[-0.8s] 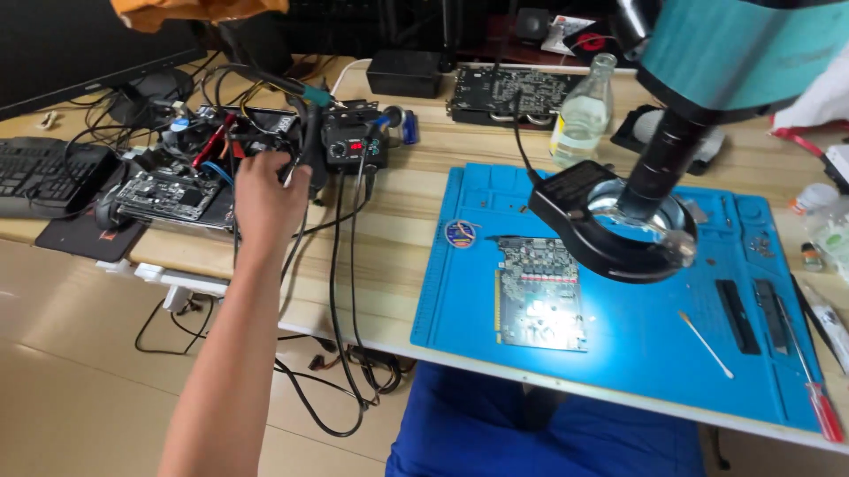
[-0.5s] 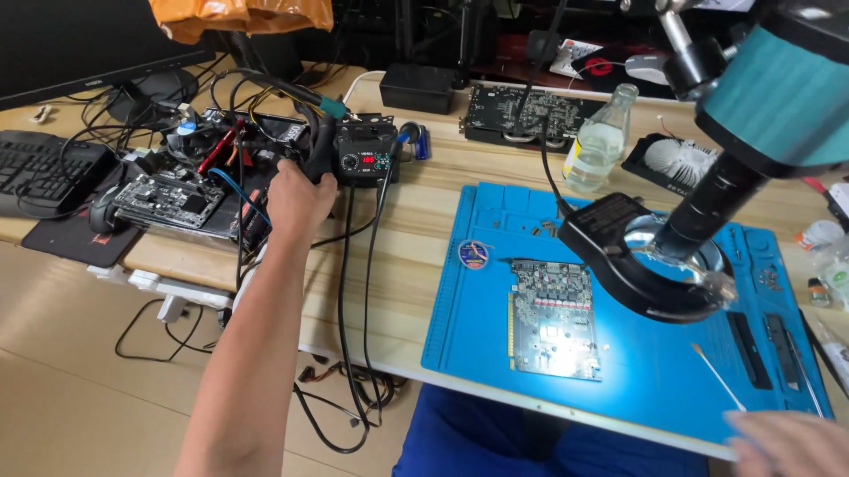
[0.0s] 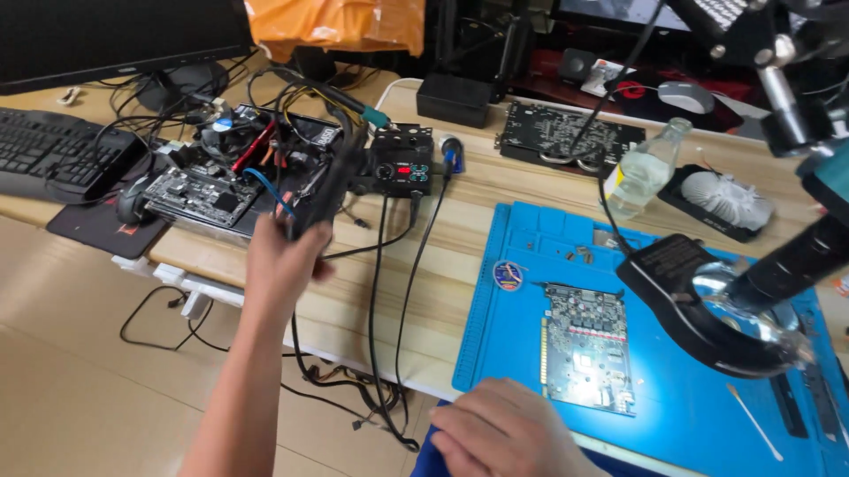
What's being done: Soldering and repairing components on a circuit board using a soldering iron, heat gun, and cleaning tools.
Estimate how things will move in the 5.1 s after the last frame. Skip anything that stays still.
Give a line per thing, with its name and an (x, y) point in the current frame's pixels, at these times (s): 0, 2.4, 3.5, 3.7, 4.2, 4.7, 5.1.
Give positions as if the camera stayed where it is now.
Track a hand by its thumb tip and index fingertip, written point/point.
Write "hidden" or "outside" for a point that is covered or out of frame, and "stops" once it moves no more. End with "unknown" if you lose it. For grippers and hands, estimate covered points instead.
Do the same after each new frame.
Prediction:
black heat gun: (325, 196) (352, 438) (511, 432) (493, 428) (427, 391) (408, 393) (405, 393)
blue-handled soldering iron: (450, 158) (713, 455) (768, 466) outside outside (666, 391) (659, 389)
left hand: (325, 227)/(306, 227) (328, 427)/(341, 428) (528, 455)/(497, 404) (506, 450)/(470, 397) (435, 429)/(392, 390) (400, 436)/(361, 409) (396, 439)/(357, 409)
right hand: (434, 432)/(433, 424) (713, 462)/(709, 423) (741, 451)/(724, 431) (747, 466)/(742, 444) (674, 448)/(672, 431) (643, 379)/(646, 364) (651, 384)/(643, 359)

